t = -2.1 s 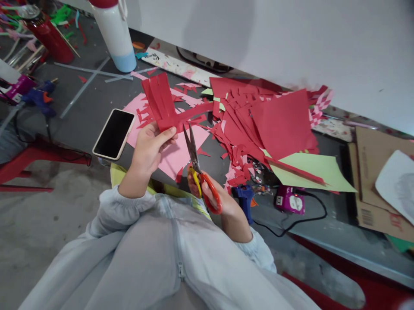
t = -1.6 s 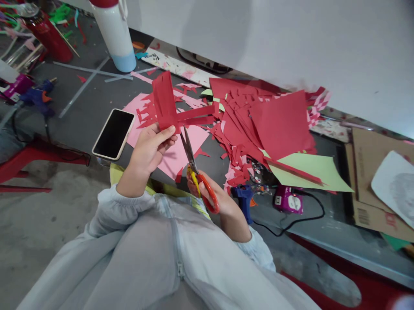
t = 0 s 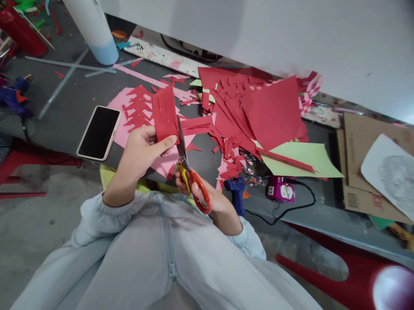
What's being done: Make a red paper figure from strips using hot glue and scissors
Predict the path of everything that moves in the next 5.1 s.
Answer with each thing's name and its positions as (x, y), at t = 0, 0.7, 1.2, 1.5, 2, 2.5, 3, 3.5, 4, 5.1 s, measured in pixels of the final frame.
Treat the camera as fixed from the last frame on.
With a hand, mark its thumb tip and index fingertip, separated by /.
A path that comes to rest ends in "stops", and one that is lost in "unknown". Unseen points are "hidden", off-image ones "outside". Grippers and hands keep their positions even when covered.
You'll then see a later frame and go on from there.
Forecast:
scissors with red and yellow handles: (185, 164) (184, 165) (183, 164) (183, 164) (182, 164) (185, 166) (193, 159) (199, 156) (185, 167) (186, 167)
red paper strip figure: (168, 121) (165, 123) (163, 122) (163, 122) (164, 123) (164, 114) (161, 102) (157, 116) (159, 110) (168, 115)
left hand: (182, 138)/(170, 145) (181, 140)/(171, 146) (180, 139)/(171, 146) (177, 139)/(170, 147) (179, 140)/(171, 148) (181, 130)/(169, 136) (156, 123)/(158, 123) (159, 117)/(146, 104) (164, 114)/(149, 123) (176, 123)/(163, 124)

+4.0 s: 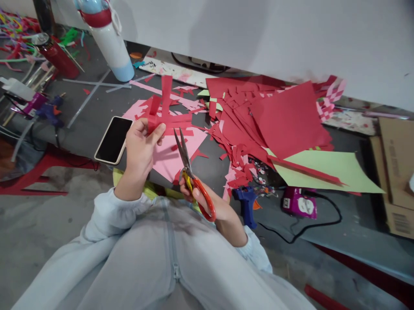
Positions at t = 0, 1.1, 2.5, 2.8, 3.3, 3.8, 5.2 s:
red paper strip figure: (165, 119) (173, 123) (171, 127) (172, 124) (168, 133) (173, 127) (184, 133)
left hand: (169, 123)/(156, 130) (179, 130)/(168, 131) (172, 130)/(166, 139) (171, 124)/(169, 133) (167, 129)/(164, 133) (178, 130)/(169, 135) (192, 137)/(182, 146)
right hand: (192, 190)/(181, 187) (192, 189)/(182, 187) (180, 195)/(188, 187) (193, 189)/(189, 187) (182, 200)/(187, 189) (183, 198)/(189, 186) (196, 183)/(187, 186)

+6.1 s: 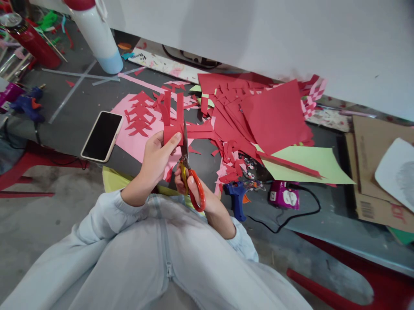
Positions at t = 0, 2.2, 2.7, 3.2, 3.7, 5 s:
scissors with red and yellow handles: (185, 161) (184, 162) (185, 162) (186, 163) (188, 164) (210, 149)
red paper strip figure: (175, 128) (172, 132) (172, 131) (172, 131) (166, 124) (165, 128)
left hand: (185, 133)/(179, 141) (184, 135)/(179, 141) (184, 135)/(178, 143) (183, 135)/(177, 143) (175, 128)/(169, 139) (171, 138)/(163, 130)
right hand: (186, 177)/(175, 180) (182, 176)/(182, 185) (183, 175)/(183, 185) unknown

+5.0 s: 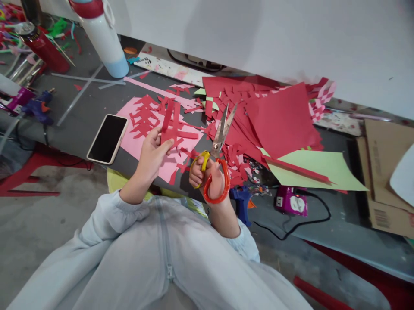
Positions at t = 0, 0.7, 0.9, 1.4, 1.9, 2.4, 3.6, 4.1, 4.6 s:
scissors with red and yellow handles: (215, 153) (186, 162) stops
red paper strip figure: (170, 132) (169, 133) (167, 138) (166, 139) (171, 142) (174, 144) stops
left hand: (175, 141)/(168, 134) (165, 139)/(165, 144) (167, 131)/(161, 147) (167, 130)/(161, 136) (172, 133)/(167, 140) (179, 135)/(171, 146) (179, 138)/(175, 147) stops
right hand: (216, 159)/(199, 166) (188, 171)/(184, 181) (188, 172)/(183, 181) (185, 178)/(182, 184) (183, 179)/(178, 183) (184, 175)/(180, 180) (182, 174)/(181, 184) stops

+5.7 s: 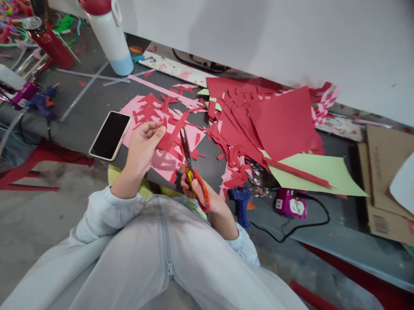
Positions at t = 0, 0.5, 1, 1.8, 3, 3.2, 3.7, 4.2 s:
scissors with red and yellow handles: (189, 165) (189, 165) (186, 166) (188, 163) (207, 152) (219, 146) (215, 133) (216, 132)
red paper strip figure: (170, 140) (166, 138) (170, 145) (172, 152) (170, 152) (171, 157) (175, 155) (176, 151)
left hand: (169, 126)/(163, 127) (164, 125)/(155, 124) (173, 132)/(161, 128) (181, 143)/(175, 146) (180, 145)/(171, 151) (180, 153)/(162, 161) (181, 165)/(178, 157) (185, 152)/(177, 155)
right hand: (191, 180)/(182, 182) (190, 181)/(183, 184) (188, 180)/(179, 183) (190, 173)/(182, 181) (202, 161)/(195, 169) (203, 154)/(205, 157) (187, 146)/(198, 151) (188, 140)/(199, 147)

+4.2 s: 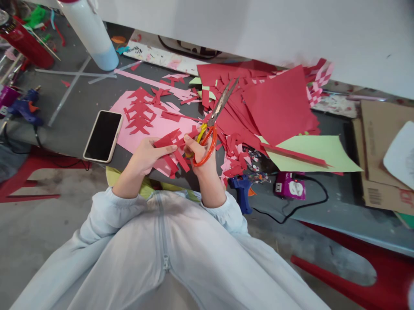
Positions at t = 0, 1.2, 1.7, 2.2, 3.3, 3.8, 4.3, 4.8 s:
scissors with red and yellow handles: (212, 123) (238, 103) (230, 102) (193, 110) (179, 111) stops
red paper strip figure: (172, 146) (194, 115) (189, 116) (161, 94) (167, 98) (170, 100) stops
left hand: (182, 147)/(174, 150) (207, 114)/(196, 119) (195, 114)/(188, 116) (168, 88)/(163, 96) (173, 94)/(171, 98) (176, 95)/(172, 103) stops
right hand: (184, 135)/(196, 140) (210, 106)/(219, 117) (206, 107)/(213, 114) (188, 118)/(186, 128) (179, 114)/(175, 129) (179, 114)/(177, 131) (179, 117)/(178, 135) (179, 114)/(179, 134)

